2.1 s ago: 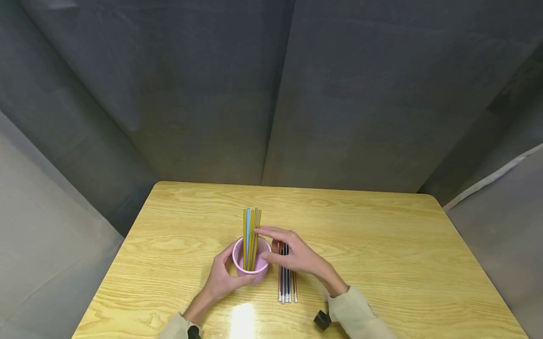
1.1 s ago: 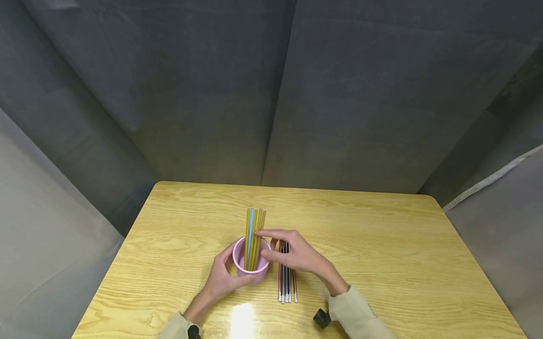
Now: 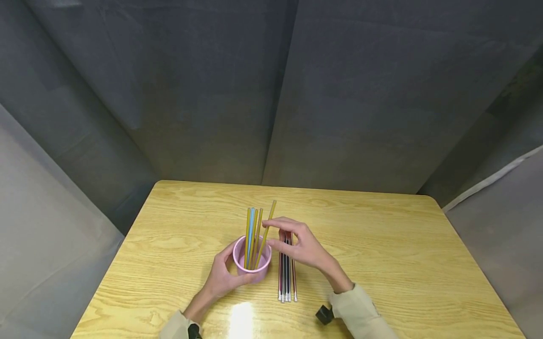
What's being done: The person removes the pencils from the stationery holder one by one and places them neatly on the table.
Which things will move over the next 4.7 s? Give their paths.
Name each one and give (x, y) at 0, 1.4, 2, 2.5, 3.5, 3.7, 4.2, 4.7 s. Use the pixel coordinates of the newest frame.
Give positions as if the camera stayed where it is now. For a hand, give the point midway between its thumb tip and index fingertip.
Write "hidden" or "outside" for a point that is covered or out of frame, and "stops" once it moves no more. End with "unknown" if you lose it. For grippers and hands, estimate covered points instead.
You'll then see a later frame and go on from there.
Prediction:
yellow pencil: (266, 234) (290, 235) (299, 244) (306, 252) (300, 263) (298, 265) (295, 266) (296, 269)
right hand: (279, 232) (298, 226) (306, 235) (312, 243) (306, 255) (306, 256) (307, 252) (300, 246)

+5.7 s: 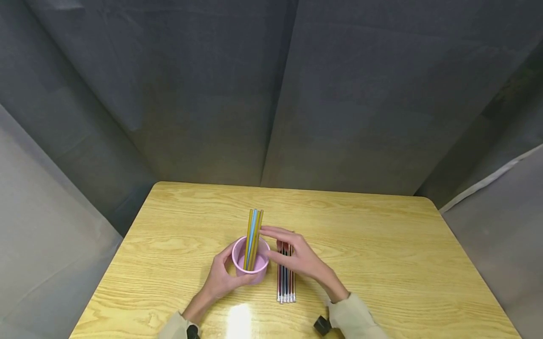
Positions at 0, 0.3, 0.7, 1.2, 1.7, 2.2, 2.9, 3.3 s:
yellow pencil: (258, 241) (258, 241) (258, 241) (259, 239) (262, 236) (268, 232) (285, 227) (292, 234)
right hand: (275, 241) (272, 242) (271, 243) (272, 240) (275, 235) (283, 228) (296, 220) (303, 224)

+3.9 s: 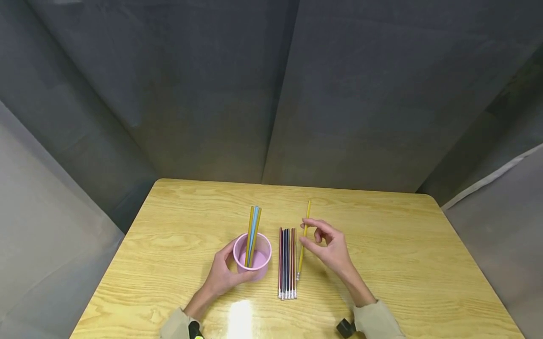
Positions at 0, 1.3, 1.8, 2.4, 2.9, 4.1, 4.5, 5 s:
yellow pencil: (304, 240) (301, 261) (301, 263) (299, 270) stops
right hand: (313, 229) (309, 248) (309, 248) (310, 245) (301, 240) (271, 240) (269, 240) unknown

